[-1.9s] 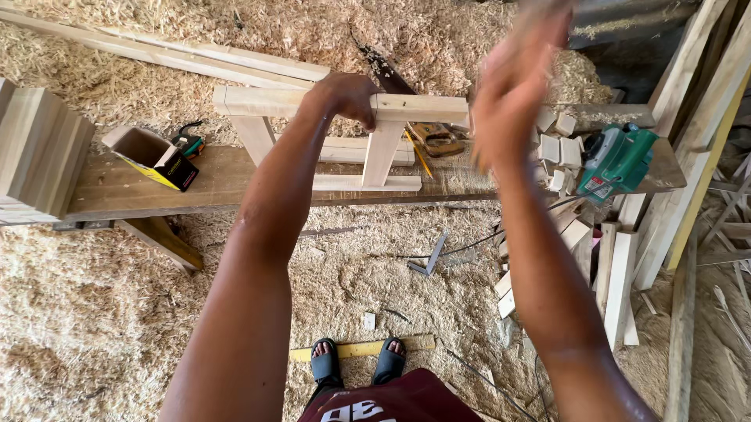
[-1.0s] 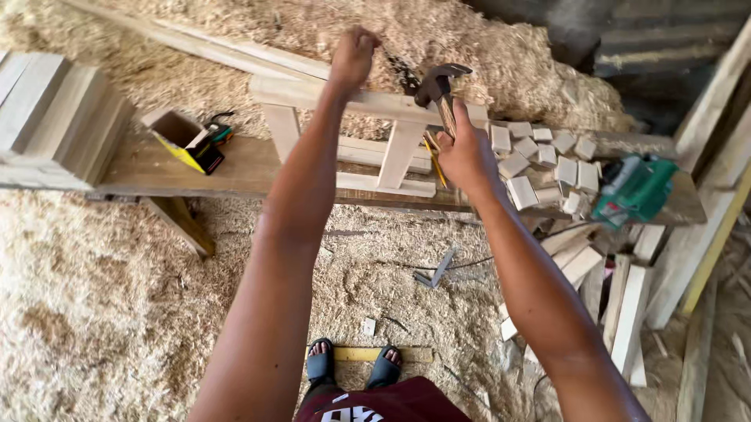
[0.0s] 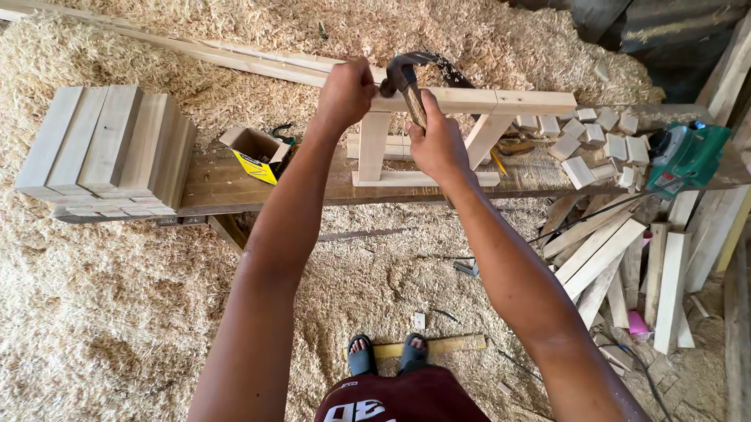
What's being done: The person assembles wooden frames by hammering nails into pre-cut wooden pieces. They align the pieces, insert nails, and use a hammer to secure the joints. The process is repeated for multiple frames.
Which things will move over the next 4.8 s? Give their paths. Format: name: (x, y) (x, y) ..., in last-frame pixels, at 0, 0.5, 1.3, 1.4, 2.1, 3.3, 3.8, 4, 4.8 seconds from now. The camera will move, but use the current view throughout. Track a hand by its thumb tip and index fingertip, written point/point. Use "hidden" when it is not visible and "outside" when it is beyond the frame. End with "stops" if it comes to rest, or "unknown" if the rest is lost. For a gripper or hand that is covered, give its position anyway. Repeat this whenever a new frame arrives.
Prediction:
claw hammer with wooden handle: (417, 109) (412, 90) (414, 86) (414, 84) (423, 54) (428, 49) (411, 85) (427, 70) (415, 85)
left hand: (375, 83)/(370, 82) (367, 73)/(369, 71) (372, 83)/(370, 80) (372, 83)/(370, 80) (376, 83)/(375, 80) (375, 89)/(374, 85) (371, 85)/(373, 81) (375, 89)/(373, 83) (383, 112)/(377, 101)
right hand: (410, 125)/(422, 89) (405, 109)/(414, 75) (407, 105)/(415, 67) (406, 101)/(414, 63) (423, 72)/(424, 21) (426, 65)/(425, 24) (420, 83)/(419, 31) (420, 89)/(432, 71) (402, 101)/(420, 83)

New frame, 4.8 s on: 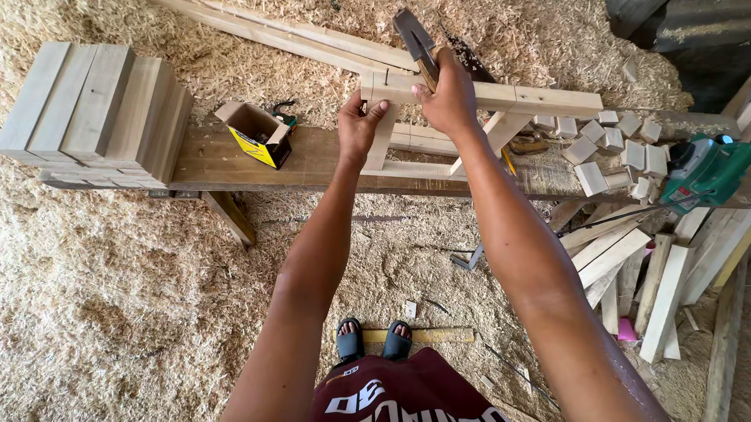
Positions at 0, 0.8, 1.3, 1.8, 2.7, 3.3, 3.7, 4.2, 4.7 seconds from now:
claw hammer with wooden handle: (428, 70) (420, 95) (358, 178) (355, 168) (355, 173) (394, 181) (427, 172) (453, 128) (441, 85)
wooden frame: (453, 125) (460, 124) (459, 124) (460, 122) (466, 125) (469, 124) (469, 125) (470, 121) (471, 118)
left hand: (392, 97)/(387, 84) (388, 59)/(365, 90) (394, 59)/(376, 85) (394, 61)/(376, 92) (397, 60)/(377, 88) (397, 70)/(386, 91) (387, 111)/(390, 92) (386, 102)/(390, 83) (387, 87)/(382, 67)
right hand: (413, 87)/(434, 69) (413, 102)/(431, 83) (342, 181)/(357, 166) (340, 164)/(356, 148) (341, 173)/(353, 150) (386, 190)/(393, 190) (414, 180)/(415, 179) (436, 127)/(440, 111) (428, 84)/(442, 44)

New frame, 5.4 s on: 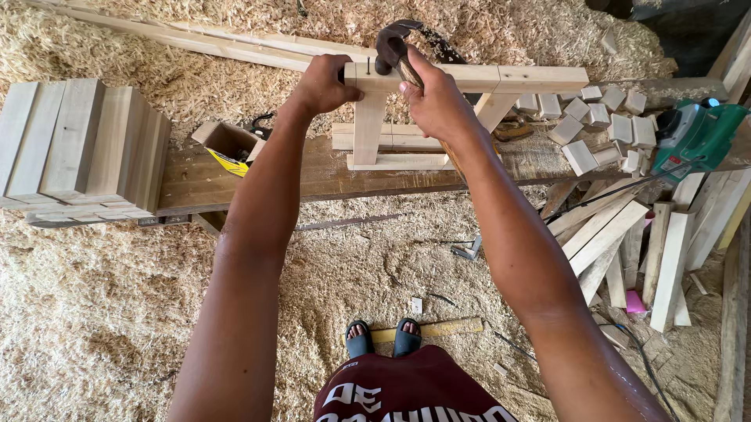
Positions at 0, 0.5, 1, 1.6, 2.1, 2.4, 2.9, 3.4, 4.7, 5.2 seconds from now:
claw hammer with wooden handle: (414, 81) (414, 82) (410, 106) (376, 157) (403, 144) (469, 63) (434, 49) (442, 105) (438, 45) (410, 62)
left hand: (364, 98)/(359, 79) (359, 53)/(351, 87) (360, 48)/(357, 83) (365, 52)/(360, 86) (366, 52)/(361, 89) (367, 53)/(366, 89) (363, 51)/(364, 91) (364, 51)/(361, 90) (363, 43)/(368, 78) (363, 24)/(367, 61)
right hand: (399, 86)/(409, 44) (401, 87)/(411, 44) (402, 115)/(400, 80) (365, 162)/(349, 131) (387, 168)/(389, 144) (456, 63)/(450, 63) (405, 48)/(400, 39) (426, 111)/(436, 92) (434, 51)/(434, 25) (410, 75)/(402, 52)

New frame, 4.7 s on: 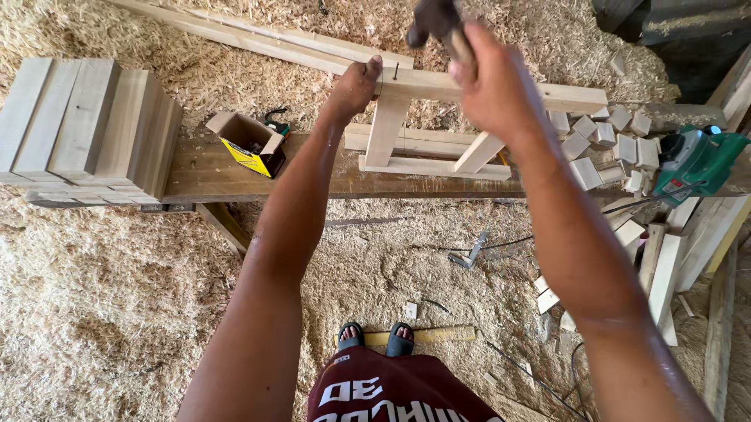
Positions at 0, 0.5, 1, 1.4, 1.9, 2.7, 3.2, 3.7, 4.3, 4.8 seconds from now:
claw hammer with wooden handle: (464, 53) (434, 67) (538, 39) (443, 148) (438, 139) (402, 149) (447, 100) (427, 61) (419, 152) (401, 150)
left hand: (385, 45)/(386, 80) (387, 26)/(386, 63) (384, 45)/(388, 82) (383, 48)/(383, 89) (383, 48)/(382, 87) (382, 50)/(379, 83) (383, 47)/(381, 87) (385, 43)/(381, 81) (385, 46)/(382, 86) (384, 50)/(383, 79)
right hand: (459, 58)/(462, 32) (432, 80)/(427, 57) outside/(540, 5) (425, 146)/(426, 148) (421, 148)/(422, 144) (392, 151)/(392, 139) (432, 105)/(429, 92) (428, 57)/(425, 15) (391, 160)/(383, 146) (385, 155)/(377, 130)

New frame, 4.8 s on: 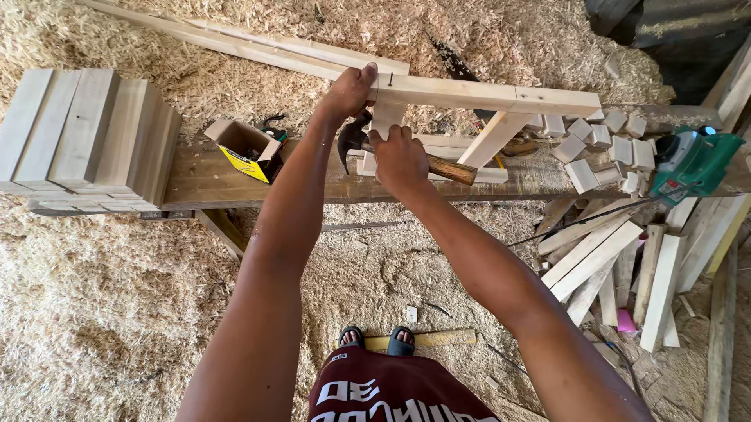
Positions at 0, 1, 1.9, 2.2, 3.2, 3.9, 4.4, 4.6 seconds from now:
claw hammer with wooden handle: (398, 155) (398, 157) (424, 152) (423, 150) (420, 161) (446, 60) (429, 81) (441, 87)
left hand: (379, 57)/(379, 85) (379, 55)/(377, 91) (380, 57)/(380, 90) (380, 57)/(379, 91) (381, 56)/(382, 93) (386, 50)/(383, 84) (389, 45)/(392, 75) (378, 54)/(383, 77)
right hand: (382, 160)/(374, 135) (384, 174)/(374, 138) (406, 163)/(391, 144) (409, 160)/(392, 141) (404, 166)/(396, 146) (424, 30)/outside (430, 90)/(429, 38) (439, 97)/(445, 50)

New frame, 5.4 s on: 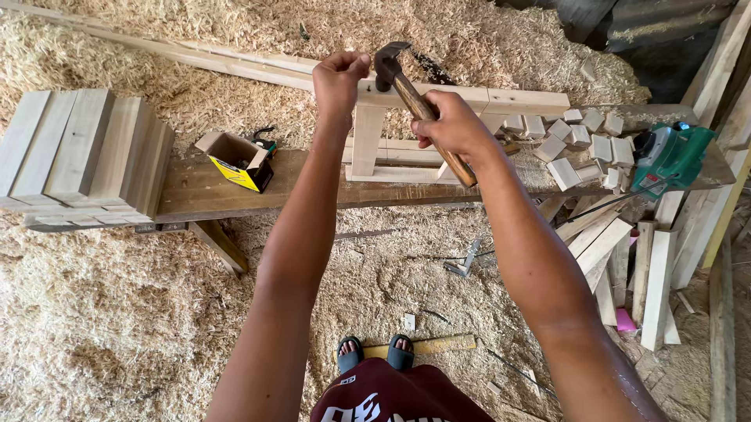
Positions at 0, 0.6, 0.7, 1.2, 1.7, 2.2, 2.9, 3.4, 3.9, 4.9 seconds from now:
claw hammer with wooden handle: (420, 109) (432, 109) (431, 109) (436, 104) (431, 65) (465, 57) (428, 83) (442, 91) (422, 152) (428, 158)
metal nail: (359, 57) (368, 84) (362, 85) (373, 81) (376, 84) (380, 84) hidden hidden hidden (365, 93)
left hand: (368, 54)/(369, 54) (347, 80)/(354, 80) (358, 73)/(361, 73) (382, 78)/(382, 75) (383, 79)/(384, 73) (386, 83)/(387, 79) (365, 60)/(378, 11) (382, 87)/(398, 44) (370, 100)/(379, 81) (387, 116)/(382, 104)
right hand: (412, 123)/(415, 116) (421, 118)/(424, 116) (420, 119)/(424, 117) (422, 110)/(426, 99) (427, 69)/(434, 22) (436, 53)/(440, 17) (427, 83)/(435, 40) (434, 105)/(441, 76) (413, 166)/(411, 150) (423, 168)/(422, 153)

